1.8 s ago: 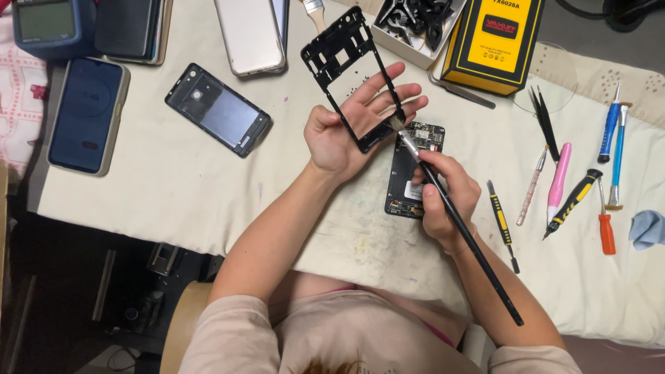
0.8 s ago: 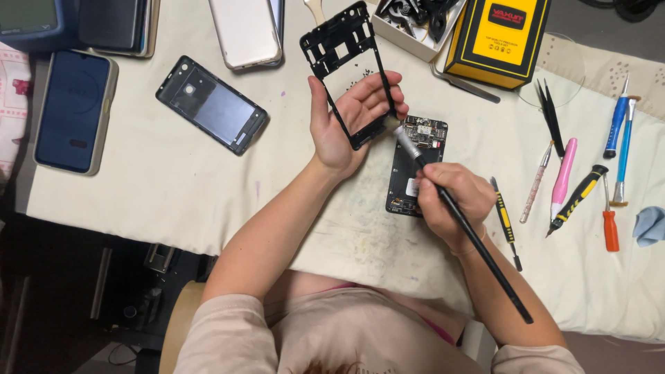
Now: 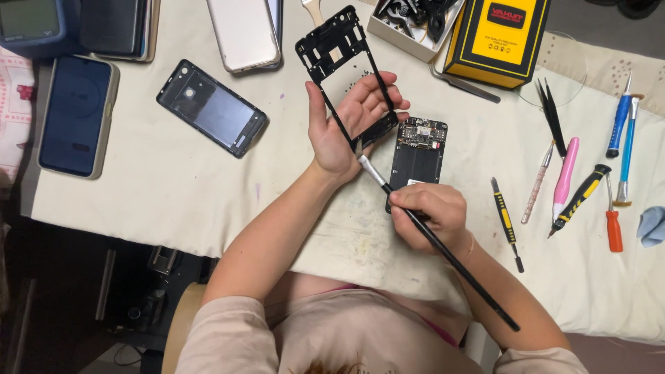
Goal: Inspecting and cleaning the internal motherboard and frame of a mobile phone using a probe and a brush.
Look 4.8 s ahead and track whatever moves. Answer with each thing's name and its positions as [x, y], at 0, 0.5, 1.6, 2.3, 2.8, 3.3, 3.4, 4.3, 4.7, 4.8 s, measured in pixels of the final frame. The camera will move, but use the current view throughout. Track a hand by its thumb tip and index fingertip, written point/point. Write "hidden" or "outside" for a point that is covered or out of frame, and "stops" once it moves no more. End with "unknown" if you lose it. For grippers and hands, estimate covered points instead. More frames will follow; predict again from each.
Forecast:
black plastic phone midframe: [347, 79] [409, 120] [423, 138] [422, 139] [422, 136] [424, 140] [423, 139] [399, 116] [376, 101] [372, 98]
long black-handled brush: [436, 239] [499, 233] [489, 221] [503, 213] [546, 233] [568, 224] [557, 226] [492, 239] [491, 249] [497, 250]
left hand: [303, 88]/[397, 78] [380, 100]/[437, 135] [400, 114]/[451, 148] [402, 121]/[446, 151] [400, 119]/[447, 149] [406, 125]/[443, 148] [405, 124]/[444, 146] [364, 104]/[421, 121] [336, 96]/[407, 101] [331, 96]/[406, 98]
right hand: [395, 202]/[394, 201] [431, 195]/[428, 198] [462, 187]/[462, 181] [479, 177]/[479, 172] [499, 172]/[503, 171] [519, 180]/[513, 175] [522, 175]/[518, 167] [456, 185]/[451, 185] [444, 192]/[436, 196] [446, 193]/[437, 196]

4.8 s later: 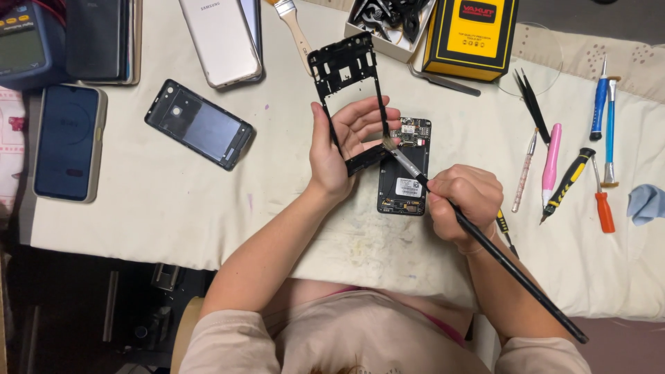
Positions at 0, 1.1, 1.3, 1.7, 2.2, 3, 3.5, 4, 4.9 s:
black plastic phone midframe: [353, 102] [316, 98] [316, 99] [319, 96] [342, 92] [340, 94] [326, 93] stops
long black-handled brush: [485, 240] [439, 240] [454, 220] [451, 224] [635, 149] [591, 178] stops
small brush with clear pink handle: [525, 170] [525, 170] [525, 170] [525, 170] [525, 170] [525, 122] [403, 168] [402, 168] [411, 169]
left hand: [313, 102]/[387, 98] [269, 111]/[365, 92] [273, 112]/[364, 92] [273, 108]/[366, 92] [293, 96]/[383, 85] [291, 91]/[382, 81] [277, 92]/[368, 77] [282, 94]/[373, 79] [286, 105]/[374, 84]
right hand: [433, 188]/[426, 192] [392, 205]/[383, 199] [418, 177]/[409, 167] [409, 182]/[399, 177] [590, 151]/[611, 205] [514, 148]/[504, 128] [396, 189]/[391, 174] [396, 172]/[393, 162] [403, 165]/[398, 157]

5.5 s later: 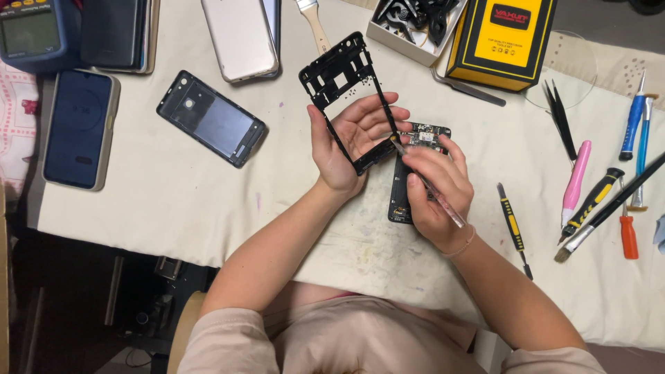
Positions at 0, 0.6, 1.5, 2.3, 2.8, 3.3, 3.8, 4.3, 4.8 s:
black plastic phone midframe: [350, 103] [352, 106] [355, 111] [348, 108] [348, 109] [345, 108] [346, 103] [353, 104] [400, 131]
small brush with clear pink handle: [427, 181] [432, 187] [435, 196] [416, 199] [410, 204] [407, 211] [431, 189] [413, 211] [414, 217]
left hand: [305, 107]/[396, 93] [308, 114]/[399, 97] [310, 121]/[397, 101] [303, 121]/[389, 98] [303, 122]/[389, 98] [300, 124]/[388, 95] [297, 111]/[387, 93] [306, 107]/[392, 103] [366, 101]/[443, 125]
right hand: [412, 172]/[405, 158] [418, 178]/[409, 164] [416, 183]/[406, 177] [401, 186]/[391, 178] [397, 191]/[386, 182] [393, 198]/[382, 190] [415, 176]/[405, 171] [400, 198]/[384, 197] [403, 222]/[383, 196]

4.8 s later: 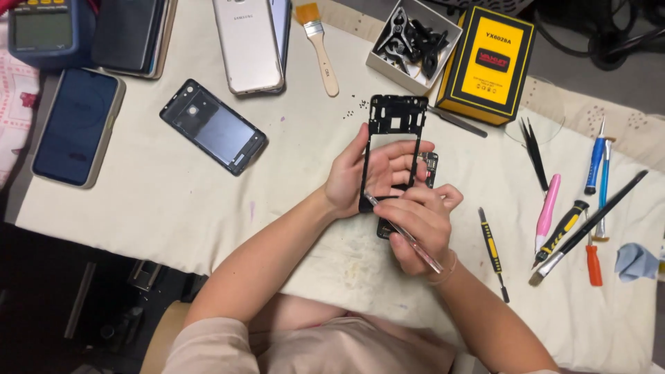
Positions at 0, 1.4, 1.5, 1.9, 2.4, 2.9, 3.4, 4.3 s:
black plastic phone midframe: [393, 153] [406, 181] [408, 183] [408, 185] [393, 186] [391, 189] stops
small brush with clear pink handle: [403, 233] [425, 214] [434, 206] [443, 203] [423, 216] [429, 205] [401, 203] [405, 216]
left hand: [363, 123]/[431, 149] [391, 147]/[433, 184] [395, 148]/[430, 192] [396, 152]/[431, 193] [366, 146]/[424, 154] [363, 136]/[430, 136] [362, 128]/[422, 141] [372, 137]/[424, 145]
right hand: [393, 237]/[375, 212] [419, 215]/[405, 192] [425, 211]/[411, 187] [437, 209]/[420, 186] [418, 215]/[397, 200] [418, 210]/[417, 198] [398, 209]/[388, 191] [402, 223]/[388, 209]

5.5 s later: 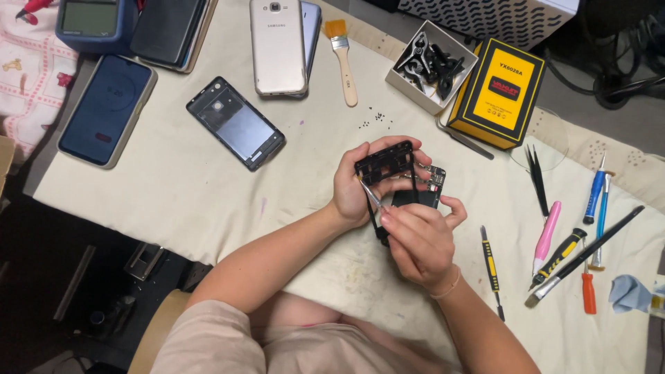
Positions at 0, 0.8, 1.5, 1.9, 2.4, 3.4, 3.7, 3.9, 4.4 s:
black plastic phone midframe: [391, 191] [385, 184] [382, 179] [387, 193] [387, 190] [388, 193] [392, 199] stops
small brush with clear pink handle: [387, 215] [430, 210] [419, 216] [416, 209] [427, 214] [427, 211] [422, 213] [413, 216] [407, 212]
left hand: [365, 143]/[418, 141] [364, 137]/[417, 136] [358, 135]/[410, 131] [372, 143]/[422, 148] [374, 144]/[422, 148] [373, 145]/[423, 151] [380, 151]/[427, 158] stops
right hand: [392, 229]/[384, 214] [431, 218]/[418, 201] [418, 223]/[409, 207] [414, 217]/[405, 201] [426, 219]/[415, 205] [425, 218]/[414, 201] [416, 219]/[408, 203] [409, 223]/[401, 207] [404, 223]/[392, 206]

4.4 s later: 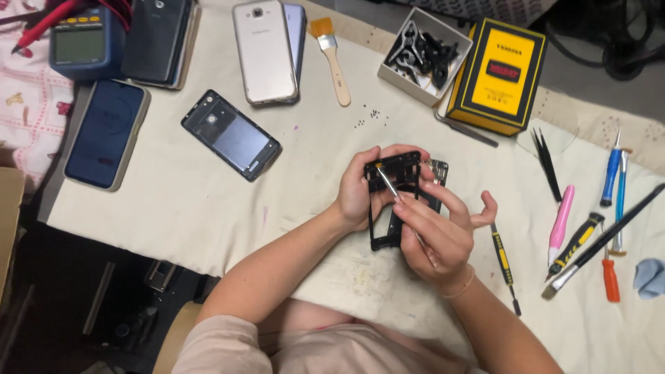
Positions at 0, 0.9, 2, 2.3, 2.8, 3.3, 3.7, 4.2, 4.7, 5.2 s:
black plastic phone midframe: [393, 201] [393, 200] [398, 204] [395, 200] [387, 192] [386, 186] [383, 184] [377, 178] [372, 173] [362, 166]
small brush with clear pink handle: [406, 213] [412, 233] [410, 221] [410, 224] [417, 212] [393, 233] [429, 207] [426, 208] stops
left hand: [378, 148]/[426, 152] [375, 148]/[425, 150] [382, 154]/[429, 154] [377, 156]/[426, 153] [366, 155]/[415, 146] [359, 152]/[409, 140] [359, 146]/[402, 139] [353, 142]/[395, 132] [344, 138]/[388, 128] [330, 131]/[373, 117]
right hand: [404, 225]/[390, 208] [409, 237]/[394, 230] [409, 228]/[397, 215] [411, 228]/[400, 217] [409, 222]/[399, 211] [398, 236]/[384, 229] [438, 212]/[420, 208] [432, 210]/[418, 204] stops

